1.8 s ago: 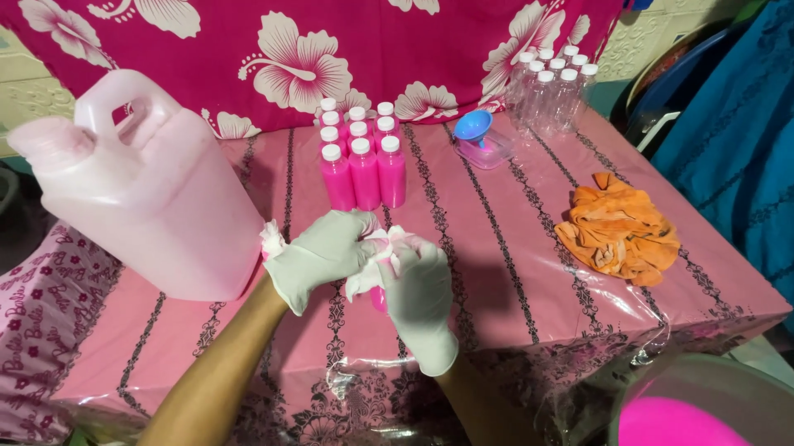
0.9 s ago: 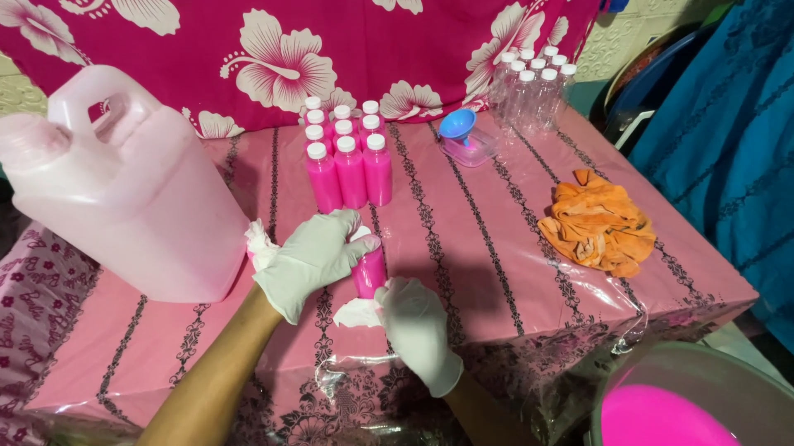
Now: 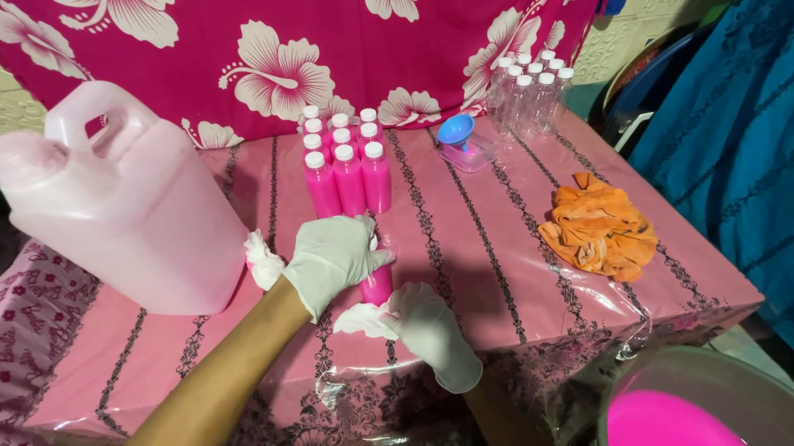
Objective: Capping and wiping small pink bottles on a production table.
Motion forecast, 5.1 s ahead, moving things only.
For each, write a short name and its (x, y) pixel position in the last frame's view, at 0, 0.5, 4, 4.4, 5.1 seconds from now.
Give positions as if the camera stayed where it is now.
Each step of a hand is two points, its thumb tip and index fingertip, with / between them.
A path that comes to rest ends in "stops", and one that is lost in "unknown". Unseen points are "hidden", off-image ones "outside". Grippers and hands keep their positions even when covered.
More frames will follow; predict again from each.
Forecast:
white wiping tissue: (366, 320) (366, 324) (366, 315) (379, 311) (411, 277)
small pink bottle with white cap: (376, 278) (363, 154) (350, 108) stops
small pink bottle with white cap: (309, 119) hidden (303, 105) (298, 101) (403, 257)
left hand: (393, 251)/(360, 244) (374, 112)/(315, 122) (298, 74)/(287, 80) (292, 42)/(281, 36) (416, 248)/(414, 226)
right hand: (381, 312)/(406, 304) (383, 322)/(397, 315) (376, 342)/(381, 347) (403, 310)/(406, 302) (413, 273)/(418, 235)

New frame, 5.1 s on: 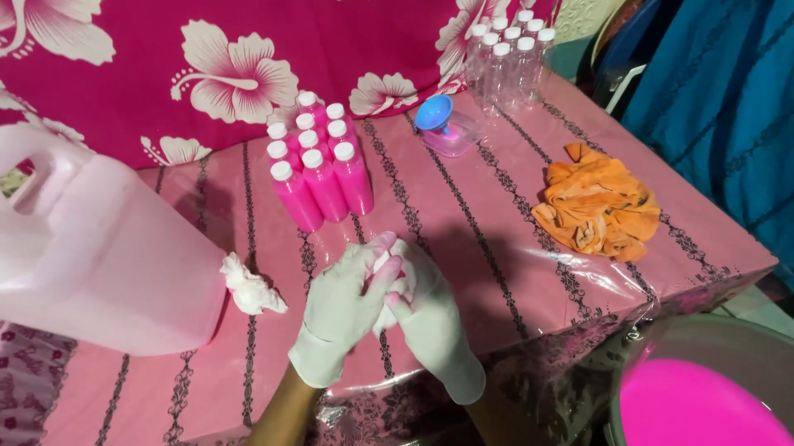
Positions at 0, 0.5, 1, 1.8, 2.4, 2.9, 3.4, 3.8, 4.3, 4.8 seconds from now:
white wiping tissue: (395, 297) (409, 322) (397, 302) (402, 333) (405, 312) (403, 302) (411, 312) (388, 285) (438, 381) (381, 341)
small pink bottle with white cap: (386, 273) (396, 298) (389, 317) (390, 307) (386, 321) (387, 322) (389, 325) (381, 336) (363, 344) (361, 314)
left hand: (395, 267)/(393, 239) (397, 292)/(413, 270) (371, 308)/(397, 255) (388, 295)/(389, 265) (387, 299)/(386, 268) (389, 289)/(384, 267) (391, 298)/(385, 275) (387, 314)/(373, 307) (327, 292)/(330, 286) (355, 286)/(355, 281)
right hand: (396, 292)/(396, 250) (405, 307)/(405, 298) (400, 338)/(392, 279) (396, 333)/(402, 317) (394, 316)/(391, 317) (394, 297)/(389, 281) (409, 315)/(394, 294) (393, 292)/(378, 305) (449, 366)/(410, 353) (378, 334)/(386, 315)

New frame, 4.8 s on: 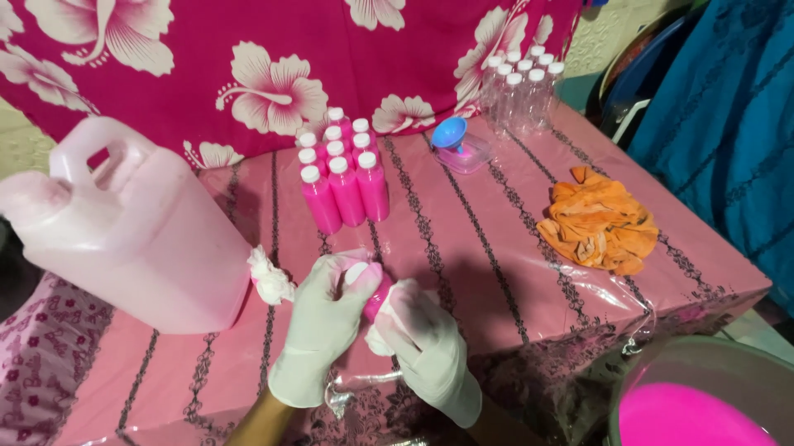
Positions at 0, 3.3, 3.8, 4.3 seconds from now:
white wiping tissue: (392, 320) hidden hidden (426, 302)
small pink bottle with white cap: (376, 295) (338, 127) (339, 129) (321, 118)
left hand: (372, 269)/(372, 267) (341, 116)/(339, 112) (342, 120)/(339, 118) (336, 120)/(329, 117)

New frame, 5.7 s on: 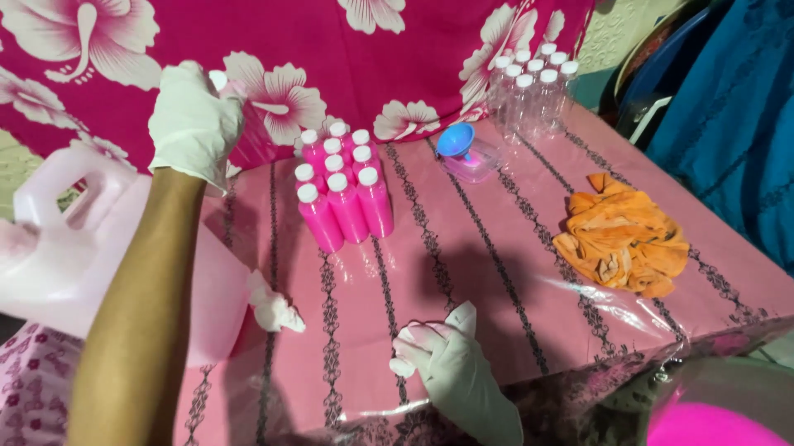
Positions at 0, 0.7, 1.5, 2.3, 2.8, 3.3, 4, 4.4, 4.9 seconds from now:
white wiping tissue: (432, 337) (418, 320) (411, 355) (423, 337) (405, 281) (430, 401) (409, 410) (436, 347) (438, 348)
small pink bottle with white cap: (246, 126) (396, 341) (393, 350) (389, 349) (399, 344) (427, 351) (418, 349) (340, 290) (250, 124)
left hand: (238, 84)/(214, 96) (403, 317)/(390, 317) (376, 360)/(381, 295) (359, 354)/(365, 290) (417, 320)/(387, 309) (402, 313)/(393, 316) (396, 341)/(374, 352) (279, 254)/(278, 287) (237, 71)/(216, 115)
right hand: (402, 348)/(411, 368) (419, 327)/(412, 299) (397, 340)/(417, 357) (427, 344)/(440, 350) (408, 315)/(408, 311) (425, 350)/(426, 353) (426, 380)/(438, 393) (449, 352)/(447, 367) (434, 358)/(441, 356)

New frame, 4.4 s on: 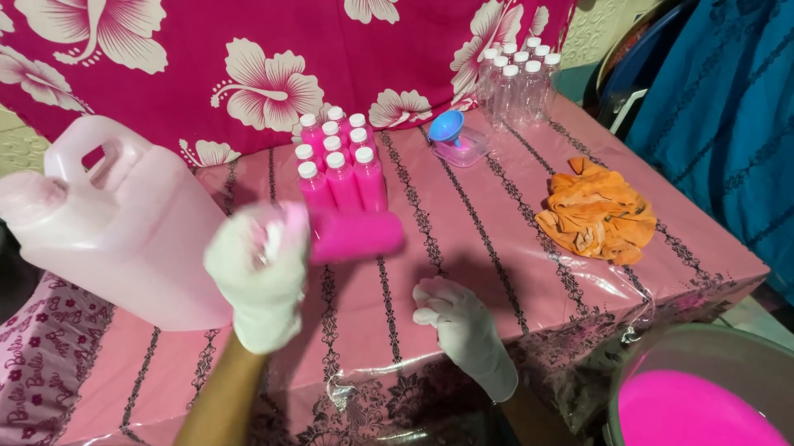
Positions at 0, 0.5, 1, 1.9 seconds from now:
small pink bottle with white cap: (344, 235) (257, 98) (295, 127) (310, 142)
left hand: (290, 201)/(289, 230) (247, 48)/(227, 90) (299, 88)/(274, 103) (327, 124)/(305, 126)
right hand: (439, 309)/(438, 320) (426, 313)/(432, 310) (428, 308)/(432, 317) (435, 304)/(424, 311)

